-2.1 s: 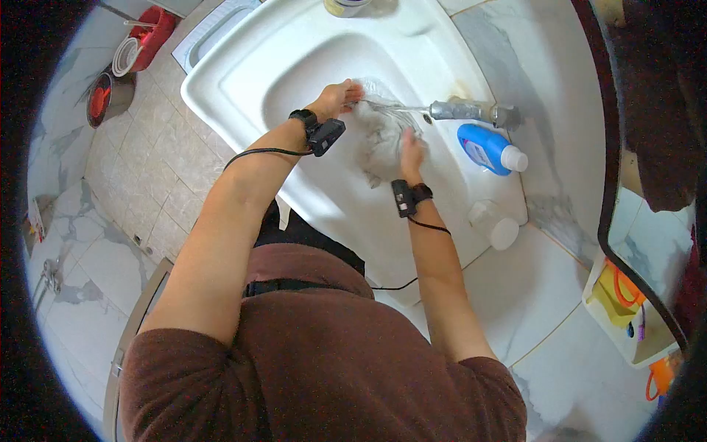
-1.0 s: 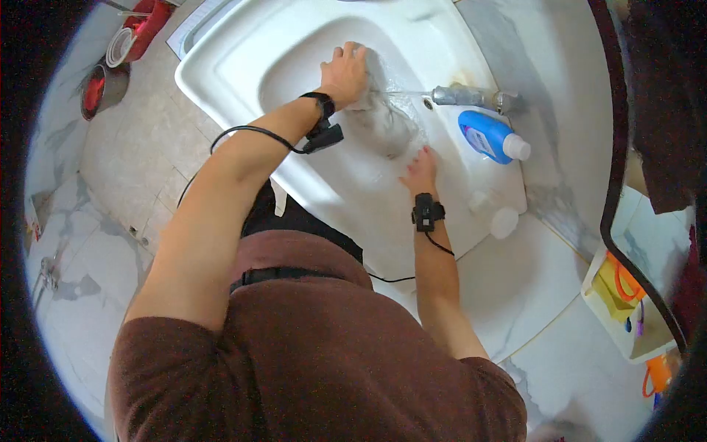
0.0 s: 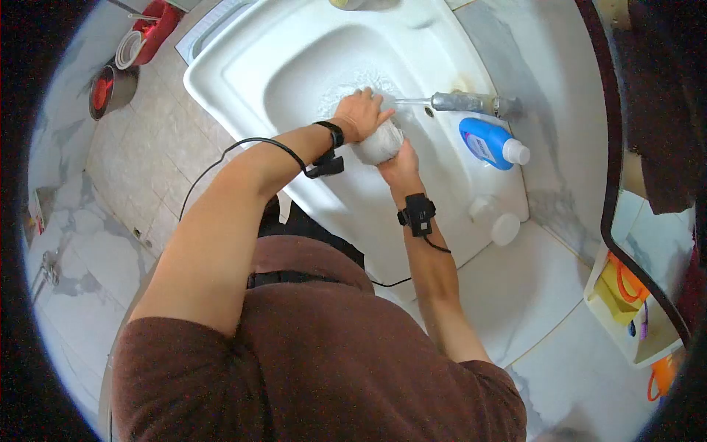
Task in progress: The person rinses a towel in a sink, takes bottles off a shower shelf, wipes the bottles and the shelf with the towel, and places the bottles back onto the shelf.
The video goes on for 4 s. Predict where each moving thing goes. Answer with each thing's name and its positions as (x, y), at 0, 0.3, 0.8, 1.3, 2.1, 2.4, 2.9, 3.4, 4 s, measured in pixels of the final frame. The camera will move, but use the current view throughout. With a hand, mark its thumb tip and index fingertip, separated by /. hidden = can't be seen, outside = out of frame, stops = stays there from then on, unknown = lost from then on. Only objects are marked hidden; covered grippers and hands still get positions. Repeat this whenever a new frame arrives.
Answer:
white towel: (379, 140) (384, 126) (394, 133) (379, 127) (386, 133) (374, 132) (393, 132) (411, 174) (393, 180)
left hand: (389, 113)/(377, 103) (384, 96)/(373, 74) (416, 162)/(409, 164) (382, 105)/(378, 106) (363, 137)/(359, 130) (339, 99)/(337, 98) (313, 76)/(315, 82) (338, 158)/(352, 139) (346, 190)/(365, 148)
right hand: (403, 128)/(385, 122) (424, 153)/(415, 158) (418, 128)/(395, 123) (400, 131)/(387, 127) (386, 139)/(383, 140) (413, 171)/(419, 147) (460, 170)/(457, 161) (457, 172)/(458, 158) (460, 196)/(455, 187)

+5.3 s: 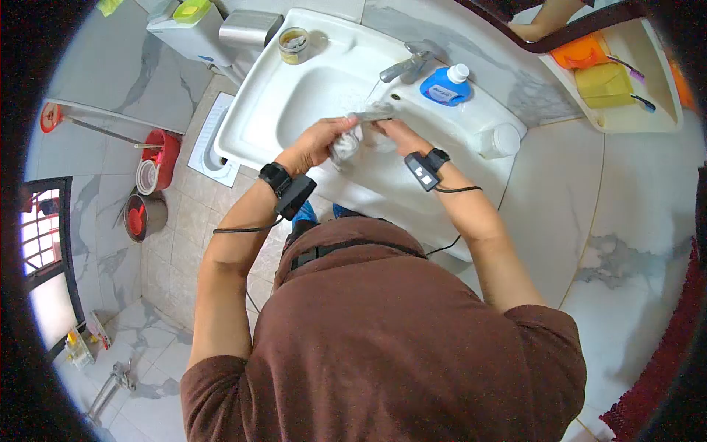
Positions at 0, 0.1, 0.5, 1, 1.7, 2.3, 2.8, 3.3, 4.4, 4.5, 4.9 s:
white towel: (353, 137) (361, 137) (369, 113) (376, 112) (356, 124) (353, 129) (355, 126) (371, 130) (371, 130) (376, 127) (378, 143)
left hand: (353, 115)/(361, 126) (338, 109)/(342, 119) (316, 72)/(301, 91) (327, 75)/(312, 74) (340, 159)/(358, 113) (358, 144)/(361, 114) (356, 134)/(358, 109) (383, 131)/(382, 130) (362, 120)/(352, 121) (378, 123)/(377, 126) (377, 121)/(374, 127)
right hand: (372, 118)/(363, 120) (384, 127)/(377, 124) (438, 94)/(436, 79) (449, 114)/(445, 101) (369, 164)/(366, 128) (364, 144)/(358, 125) (370, 139)/(365, 122) (388, 112)/(370, 124) (384, 113)/(370, 122) (385, 114)/(365, 123) (379, 119)/(363, 131)

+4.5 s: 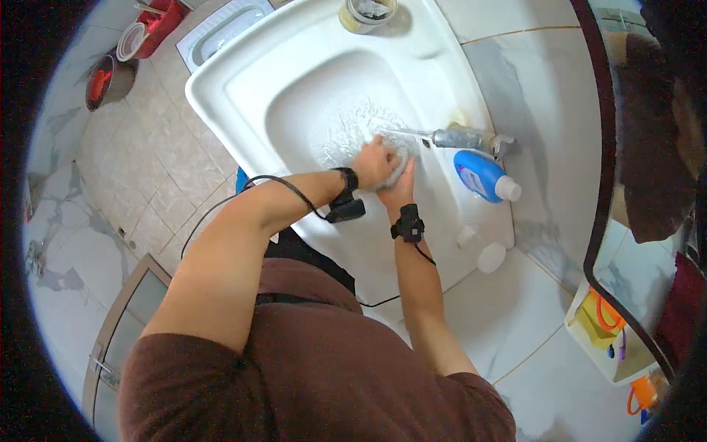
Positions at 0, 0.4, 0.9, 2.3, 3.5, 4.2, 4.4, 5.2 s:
white towel: (393, 161) (383, 182) (386, 156) (381, 208) (368, 169) (381, 227) (373, 226) (367, 209)
left hand: (399, 162)/(394, 160) (400, 165)/(392, 163) (373, 153)/(382, 123) (379, 227)/(390, 203) (380, 165)/(367, 140) (349, 229)/(414, 263) (345, 221)/(411, 242) (349, 197)/(363, 188)
right hand: (412, 155)/(386, 147) (402, 156)/(377, 153) (428, 185)/(454, 171) (406, 173)/(361, 157) (330, 189)/(351, 166) (371, 228)/(363, 207) (363, 226)/(360, 208) (337, 223)/(349, 205)

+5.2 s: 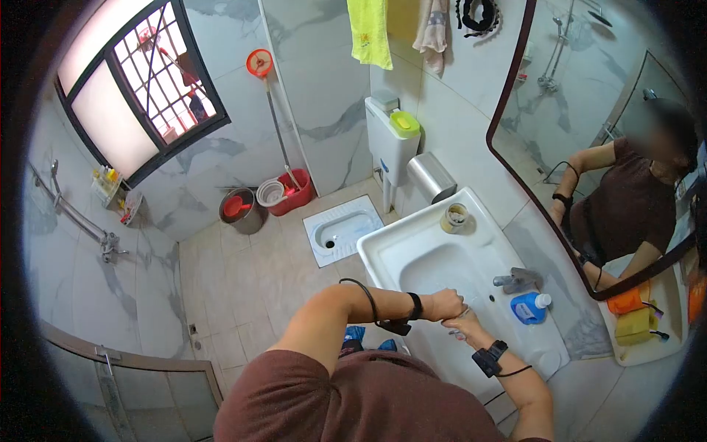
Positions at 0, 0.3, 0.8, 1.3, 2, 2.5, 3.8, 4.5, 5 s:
white towel: (460, 318) (459, 317) (455, 315) (455, 314) (454, 316) (448, 317) (273, 231) (249, 200) (262, 173)
left hand: (449, 314)/(457, 308) (448, 317)/(456, 310) (448, 324)/(447, 316) (444, 321)/(444, 319) (448, 326)/(442, 321) (450, 330)/(450, 326) (265, 230)/(277, 224) (241, 199)/(249, 199) (255, 169)/(261, 173)
right hand: (443, 324)/(450, 316) (446, 328)/(459, 312) (453, 325)/(459, 312) (453, 322)/(458, 310) (452, 324)/(458, 311) (454, 323)/(454, 303) (306, 200)/(319, 183) (363, 107)/(375, 97) (380, 105)/(388, 96)

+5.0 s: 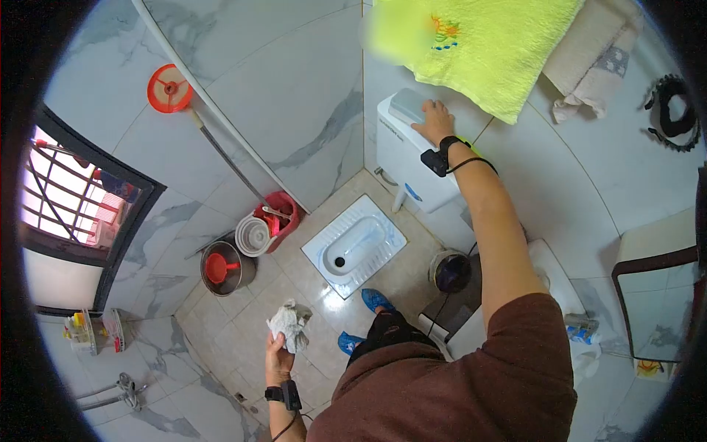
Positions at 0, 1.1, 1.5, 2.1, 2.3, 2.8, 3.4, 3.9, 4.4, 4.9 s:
white towel: (289, 325) (287, 313) (280, 300) (216, 372) (208, 403) (199, 415) (162, 370) (142, 378) (142, 397) (122, 380)
left hand: (280, 334)/(283, 318) (279, 320)/(283, 307) (261, 313)/(262, 299) (197, 415)/(201, 410) (181, 438)/(185, 434) (173, 433)/(164, 423) (165, 402)/(171, 403) (141, 402)/(144, 399) (131, 413)/(136, 414) (102, 384)/(102, 380)
right hand: (414, 126)/(425, 107) (399, 115)/(415, 99) (298, 286)/(289, 272) (226, 319)/(225, 323) (230, 353)/(231, 350) (202, 425)/(194, 424) (159, 360)/(161, 367) (126, 350)/(132, 365) (137, 382)/(144, 374) (125, 371)/(128, 372)

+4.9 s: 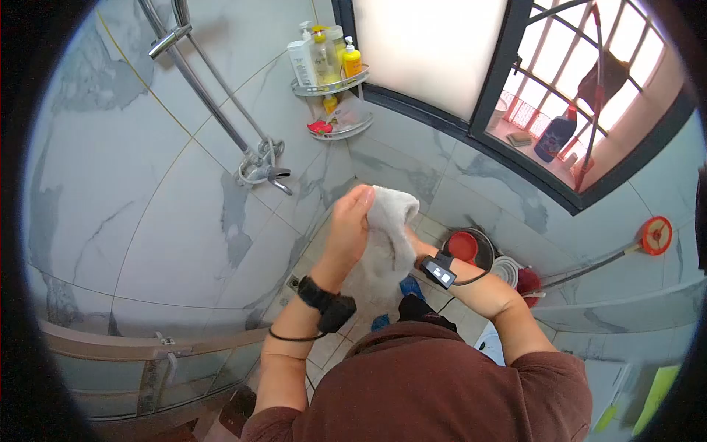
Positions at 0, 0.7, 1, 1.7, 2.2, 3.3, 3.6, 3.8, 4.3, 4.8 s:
white towel: (389, 234) (375, 145) (373, 108) (347, 84) (343, 66) (335, 149) (341, 153) (343, 153) (326, 104) (336, 113)
white rectangular bottle: (302, 64) (302, 64) (302, 64) (299, 59) (285, 56) (307, 113) (306, 115) (312, 116) (306, 114) (290, 62)
left hand: (371, 191)/(384, 194) (377, 146)/(375, 146) (350, 127)/(345, 117) (313, 69)/(289, 63) (301, 63)/(282, 59) (323, 127)/(311, 111) (326, 128)/(314, 116) (328, 126)/(317, 115) (323, 133)/(317, 125) (302, 71)/(285, 64)
right hand: (385, 218)/(374, 215) (381, 141)/(365, 143) (382, 89)/(367, 94) (351, 69)/(342, 72) (350, 52)/(338, 57) (324, 135)/(318, 143) (332, 136)/(330, 146) (336, 138)/(333, 147) (324, 97)/(327, 100) (333, 101)/(330, 108)

